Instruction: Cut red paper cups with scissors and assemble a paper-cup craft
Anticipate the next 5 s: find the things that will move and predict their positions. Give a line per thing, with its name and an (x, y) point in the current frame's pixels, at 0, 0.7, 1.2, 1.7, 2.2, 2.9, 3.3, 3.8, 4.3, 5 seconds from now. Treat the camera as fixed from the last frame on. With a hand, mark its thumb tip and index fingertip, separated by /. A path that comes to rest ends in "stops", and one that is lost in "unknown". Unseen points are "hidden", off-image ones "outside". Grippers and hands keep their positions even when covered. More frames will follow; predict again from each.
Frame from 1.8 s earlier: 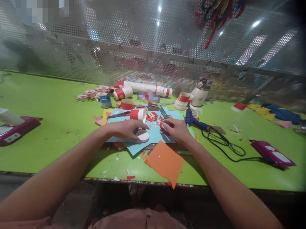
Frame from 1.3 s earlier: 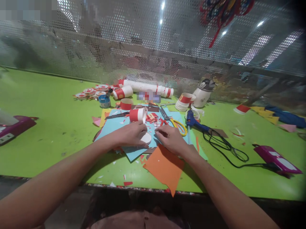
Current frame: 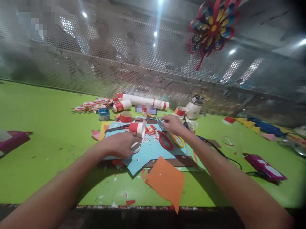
orange paper sheet: (166, 182) (166, 182) (166, 182) (166, 182) (166, 182) (166, 182) (166, 182) (164, 180) (181, 157) (151, 127)
small red paper cup piece: hidden (153, 118) (149, 129) (152, 139) (153, 129) (95, 94) (101, 98) (151, 130) (145, 126) (137, 121)
round white cup base: (141, 148) (133, 147) stops
right hand: (159, 122)/(159, 120) (154, 123)/(156, 120) (162, 125)/(156, 128) (155, 133)/(156, 139) (162, 126)/(160, 133) (174, 121)/(172, 125) (159, 143)/(159, 148) (171, 219)/(165, 183) (195, 166)/(187, 160) (153, 133)/(153, 128)

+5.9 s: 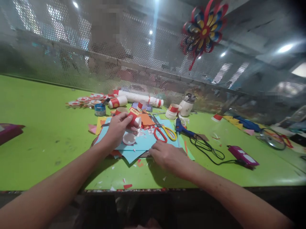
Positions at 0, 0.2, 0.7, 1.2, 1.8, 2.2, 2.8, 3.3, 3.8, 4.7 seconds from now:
orange paper sheet: (147, 120) (147, 120) (147, 120) (147, 120) (147, 120) (147, 120) (146, 118) (148, 114) (146, 171) (143, 174)
small red paper cup piece: (133, 117) (146, 126) (147, 129) (149, 127) (151, 126) (151, 125) (122, 101) (121, 102) (126, 105) (128, 107)
left hand: (136, 117)/(136, 121) (147, 126)/(146, 129) (147, 129)/(153, 132) (152, 129)/(150, 132) (151, 129)/(149, 130) (153, 130)/(147, 131) (127, 105)/(122, 104) (125, 106)/(121, 105) (127, 109)/(125, 109) (130, 110)/(126, 110)
right hand: (154, 152)/(153, 155) (157, 133)/(153, 131) (151, 135)/(145, 131) (158, 130)/(156, 134) (149, 129)/(151, 132) (149, 127)/(152, 131) (151, 114)/(151, 112) (147, 117)/(149, 113) (161, 182)/(151, 177) (162, 174)/(152, 169)

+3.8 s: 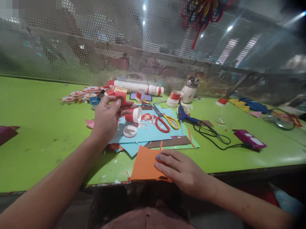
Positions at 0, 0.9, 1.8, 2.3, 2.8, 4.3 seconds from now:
orange paper sheet: (149, 165) (146, 169) (154, 168) (143, 161) (146, 149) (149, 147)
small red paper cup piece: (120, 95) (123, 97) (134, 138) (136, 118) (134, 121) (140, 98)
left hand: (123, 100)/(120, 100) (126, 101)/(121, 102) (131, 143)/(127, 147) (139, 121)/(133, 123) (137, 127)/(132, 129) (141, 103)/(139, 106)
right hand: (166, 173)/(156, 168) (166, 165)/(155, 161) (171, 164)/(160, 161) (161, 155)/(149, 151) (167, 151)/(154, 142) (161, 121)/(161, 117)

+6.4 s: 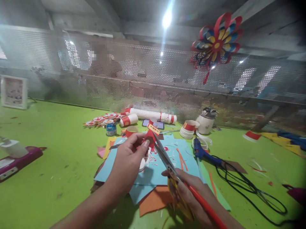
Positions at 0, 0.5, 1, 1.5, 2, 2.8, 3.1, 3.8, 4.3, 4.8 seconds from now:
red and yellow handled scissors: (175, 175) (169, 171) (171, 174) (170, 174) (170, 175) (170, 176) (171, 178) (175, 182) (175, 182) (176, 185)
small red paper cup piece: (152, 135) (152, 138) (153, 139) (153, 139) (153, 140) (153, 145) (151, 148) (152, 150) (150, 151) (150, 153)
left hand: (152, 140)/(151, 139) (152, 143)/(151, 146) (155, 144)/(153, 146) (156, 145)/(154, 146) (156, 146)/(153, 146) (153, 148)/(149, 148) (152, 150)/(147, 151) (153, 152)/(149, 152) (153, 153)/(149, 154) (153, 154)/(148, 155)
right hand: (175, 182)/(162, 178) (170, 179)/(162, 178) (170, 180)/(159, 177) (170, 181)/(158, 179) (171, 179)/(159, 181) (177, 177)/(162, 184) (178, 179)/(163, 186) (181, 181)/(164, 186) (178, 187)/(164, 183) (175, 190)/(169, 188)

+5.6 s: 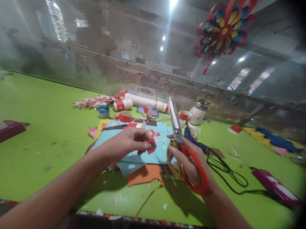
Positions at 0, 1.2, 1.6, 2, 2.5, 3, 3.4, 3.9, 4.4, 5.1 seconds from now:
red and yellow handled scissors: (180, 144) (176, 141) (173, 141) (158, 152) (156, 154) (155, 154) (155, 154) (156, 155) (165, 147) (171, 145)
small red paper cup piece: (151, 146) (156, 147) (153, 142) (140, 127) (141, 127) (141, 128) (141, 128) (140, 128) (145, 134) (155, 156)
left hand: (156, 146)/(153, 147) (162, 146)/(157, 155) (157, 140)/(155, 146) (143, 124)/(143, 131) (145, 125)/(145, 131) (146, 125)/(147, 130) (146, 126)/(147, 132) (146, 124)/(147, 131) (150, 130)/(148, 136) (160, 159)/(159, 166)
right hand: (170, 147)/(168, 140) (162, 144)/(163, 131) (163, 141)/(161, 133) (159, 156)/(147, 152) (154, 164)/(144, 159) (154, 163)/(145, 159) (155, 162)/(144, 158) (154, 160)/(146, 160) (157, 148)/(155, 150) (160, 154)/(158, 144)

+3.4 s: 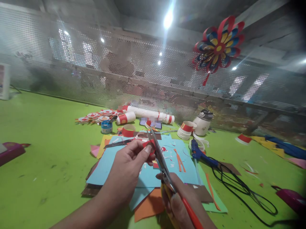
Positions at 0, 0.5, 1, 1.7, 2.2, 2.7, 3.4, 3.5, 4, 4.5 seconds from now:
red and yellow handled scissors: (168, 181) (169, 182) (177, 171) (183, 168) (190, 169) (183, 171) (170, 182) stops
small red paper cup piece: (149, 149) (149, 149) (154, 155) (167, 182) (169, 172) (159, 157) (154, 151) stops
left hand: (156, 146)/(156, 153) (155, 145)/(156, 152) (160, 151)/(157, 158) (174, 187)/(173, 195) (177, 174)/(174, 182) (164, 158)/(162, 167) (158, 152)/(157, 162) stops
right hand: (170, 195)/(154, 185) (169, 193)/(156, 188) (169, 173)/(165, 174) (173, 180)/(168, 167) (174, 171)/(174, 159) (176, 170)/(168, 165) (169, 192)/(158, 180) (168, 191)/(159, 178) (166, 196)/(156, 179) (168, 191)/(158, 178)

